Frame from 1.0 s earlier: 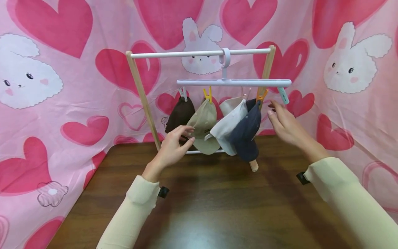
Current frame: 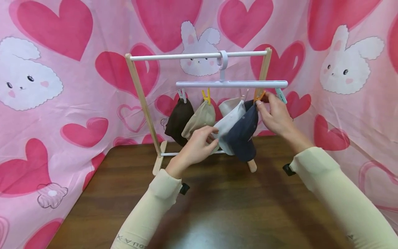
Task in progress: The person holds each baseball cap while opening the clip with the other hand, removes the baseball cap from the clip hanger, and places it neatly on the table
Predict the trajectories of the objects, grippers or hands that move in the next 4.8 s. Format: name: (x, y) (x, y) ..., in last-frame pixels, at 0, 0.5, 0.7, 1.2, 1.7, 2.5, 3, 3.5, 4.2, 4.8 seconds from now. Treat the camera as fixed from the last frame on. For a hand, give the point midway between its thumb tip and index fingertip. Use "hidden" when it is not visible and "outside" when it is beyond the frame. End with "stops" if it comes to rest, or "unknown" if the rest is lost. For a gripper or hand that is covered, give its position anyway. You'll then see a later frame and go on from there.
navy baseball cap: (244, 133) (244, 133) (245, 132) (246, 133) (240, 134) (240, 163) (247, 167) (260, 174) (261, 180) (261, 180)
left hand: (220, 137) (234, 136) (237, 137) (236, 137) (229, 135) (230, 140) (233, 145) (242, 157) (237, 160) (217, 151)
right hand: (260, 97) (257, 97) (256, 97) (256, 95) (254, 97) stops

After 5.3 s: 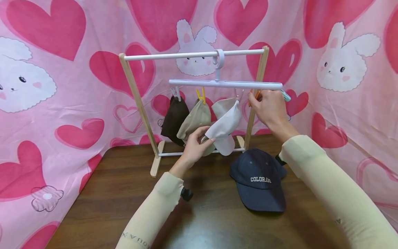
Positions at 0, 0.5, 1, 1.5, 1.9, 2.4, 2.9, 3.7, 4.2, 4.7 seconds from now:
white baseball cap: (225, 127) (226, 129) (225, 128) (229, 129) (229, 129) (227, 129) (222, 139) (228, 147) (224, 153) (223, 154)
left hand: (214, 134) (213, 136) (212, 137) (214, 137) (215, 138) (214, 139) (208, 137) (212, 139) (208, 142) (205, 144)
right hand: (252, 95) (252, 94) (255, 99) (249, 101) (238, 97) stops

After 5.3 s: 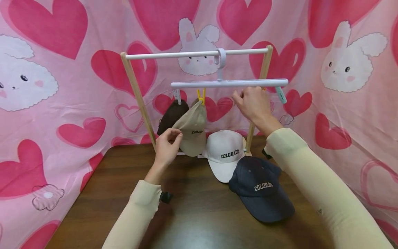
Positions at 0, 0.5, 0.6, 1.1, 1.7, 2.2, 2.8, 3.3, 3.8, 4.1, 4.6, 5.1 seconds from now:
beige baseball cap: (192, 129) (192, 130) (192, 130) (189, 136) (194, 137) (194, 139) (195, 139) (193, 141) (197, 161) (202, 177) (204, 190) (201, 189)
dark brown baseball cap: (171, 117) (171, 117) (171, 117) (171, 117) (171, 117) (171, 117) (171, 117) (171, 117) (171, 117) (171, 117) (171, 117) (179, 139)
left hand: (181, 134) (178, 127) (180, 129) (172, 129) (178, 132) (181, 134) (182, 134) (177, 133) (180, 147) (186, 160) (183, 171) (168, 144)
right hand: (241, 97) (243, 96) (243, 96) (245, 95) (241, 97) (208, 103) (207, 101) (211, 100) (212, 100) (211, 101) (210, 101) (207, 101)

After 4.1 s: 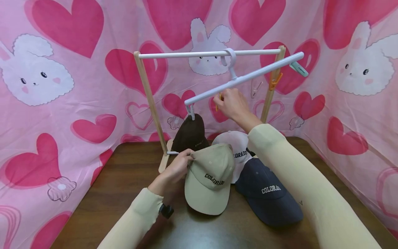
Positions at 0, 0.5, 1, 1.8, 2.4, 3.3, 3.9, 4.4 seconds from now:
beige baseball cap: (210, 177) (211, 190) (208, 189) stops
dark brown baseball cap: (190, 134) (190, 134) (191, 137) (190, 134) (189, 136) (186, 137) (186, 141) (184, 142)
left hand: (194, 159) (191, 170) (176, 143) (177, 140) (178, 137) (173, 137) (169, 139) (167, 139)
right hand: (220, 101) (219, 101) (217, 102) (211, 112) (185, 101) (189, 102) (186, 104) (208, 116)

